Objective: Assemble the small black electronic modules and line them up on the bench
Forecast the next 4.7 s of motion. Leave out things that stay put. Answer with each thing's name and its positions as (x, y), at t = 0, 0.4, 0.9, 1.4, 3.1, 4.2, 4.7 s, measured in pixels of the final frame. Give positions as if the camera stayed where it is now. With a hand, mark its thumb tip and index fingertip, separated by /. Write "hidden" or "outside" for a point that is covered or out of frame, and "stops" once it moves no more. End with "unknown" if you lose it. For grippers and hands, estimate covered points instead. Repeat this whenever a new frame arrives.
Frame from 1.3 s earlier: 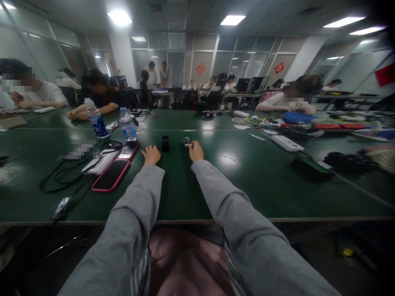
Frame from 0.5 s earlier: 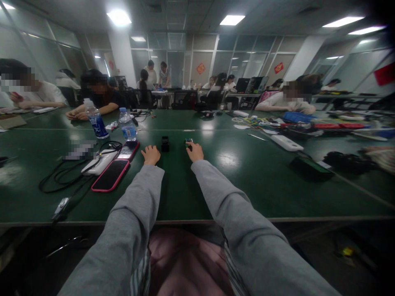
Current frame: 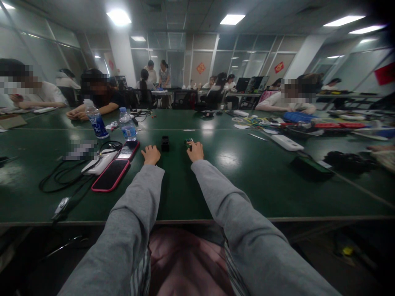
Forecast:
small circuit board module: (189, 144) (186, 142) (183, 142) (235, 155) (298, 172) hidden hidden
black module housing: (165, 144) (165, 144) (165, 144) (165, 144) (184, 150) (299, 168) (293, 170)
right hand: (190, 149)/(188, 143) (189, 147)/(185, 146) (185, 149)/(184, 141) (240, 164)/(240, 154) (187, 151)/(190, 143) (303, 173)/(312, 164) unknown

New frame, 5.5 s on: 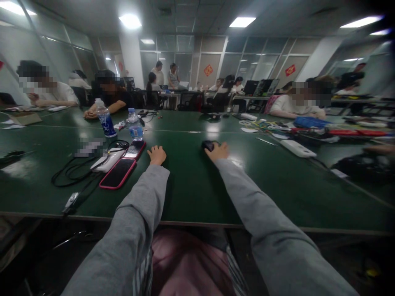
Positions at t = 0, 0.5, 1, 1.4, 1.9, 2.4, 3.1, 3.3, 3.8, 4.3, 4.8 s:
black module housing: (207, 146) (183, 150) (179, 148) (180, 147) (182, 147) stops
black module housing with green face: (213, 146) (190, 150) (191, 150) (194, 147) (200, 146) (199, 146) (196, 148) (198, 148) (199, 147) (199, 147) (192, 148)
small circuit board module: hidden hidden (189, 148) (192, 146) (199, 145) (198, 144) hidden hidden hidden hidden hidden
left hand: (162, 151)/(162, 148) (185, 148)/(180, 144) (179, 145)/(171, 140) (182, 146)/(178, 141) (186, 154)/(180, 142) (186, 155)/(180, 142) stops
right hand: (206, 149)/(214, 144) (184, 154)/(191, 146) (192, 151)/(193, 144) (194, 153)/(197, 145) (199, 148)/(205, 145) (197, 149)/(204, 145) (194, 152)/(201, 143) (195, 152)/(200, 147) (196, 154)/(193, 144) (195, 153)/(201, 142) (190, 156)/(191, 145)

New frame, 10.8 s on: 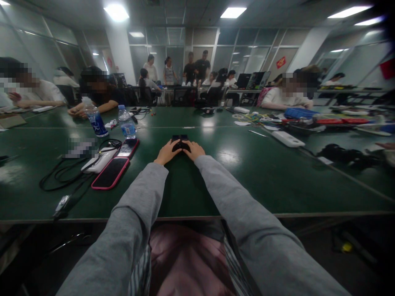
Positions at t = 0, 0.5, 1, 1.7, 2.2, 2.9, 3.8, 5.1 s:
black module housing: (177, 142) (177, 142) (169, 130) (168, 136) (171, 140) stops
black module housing with green face: (185, 142) (186, 142) (185, 143) (185, 143) (186, 143) (186, 142) (188, 138) (196, 141)
left hand: (181, 149)/(179, 139) (181, 148)/(180, 139) (175, 139)/(171, 128) (172, 141)/(168, 134) (173, 146)/(172, 138) (176, 149)/(176, 141) stops
right hand: (184, 150)/(184, 142) (185, 149)/(185, 142) (185, 150)/(185, 142) (185, 150)/(185, 142) (185, 150)/(186, 142) (185, 150)/(185, 139) (187, 146)/(188, 135) (195, 147)/(198, 138)

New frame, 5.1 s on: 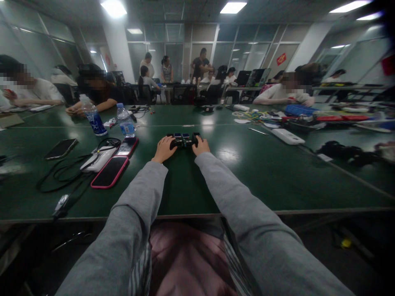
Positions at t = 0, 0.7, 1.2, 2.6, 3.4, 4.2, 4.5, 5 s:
left hand: (176, 147)/(175, 139) (176, 147)/(175, 139) (176, 147)/(175, 139) (179, 149)/(180, 141) (178, 149)/(180, 141) (177, 148)/(180, 142) (177, 142)/(177, 137) (161, 144)/(163, 138)
right hand: (194, 145)/(197, 136) (192, 141)/(195, 135) (190, 142)/(193, 137) (185, 147)/(185, 139) (185, 147)/(185, 141) (185, 147)/(185, 141) (188, 142)/(187, 136) (206, 142)/(203, 134)

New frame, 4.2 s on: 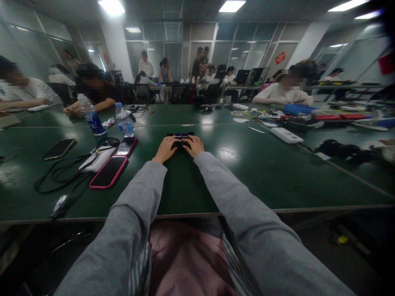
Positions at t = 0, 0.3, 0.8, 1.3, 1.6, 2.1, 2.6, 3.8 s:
left hand: (175, 148)/(179, 141) (176, 141)/(176, 136) (160, 144)/(162, 137) (162, 146)/(163, 144) stops
right hand: (184, 146)/(184, 140) (187, 142)/(186, 136) (205, 141)/(202, 134) (202, 146)/(200, 144) (202, 140)/(201, 134) (191, 141)/(191, 137) (191, 142)/(192, 137) (195, 140)/(202, 136)

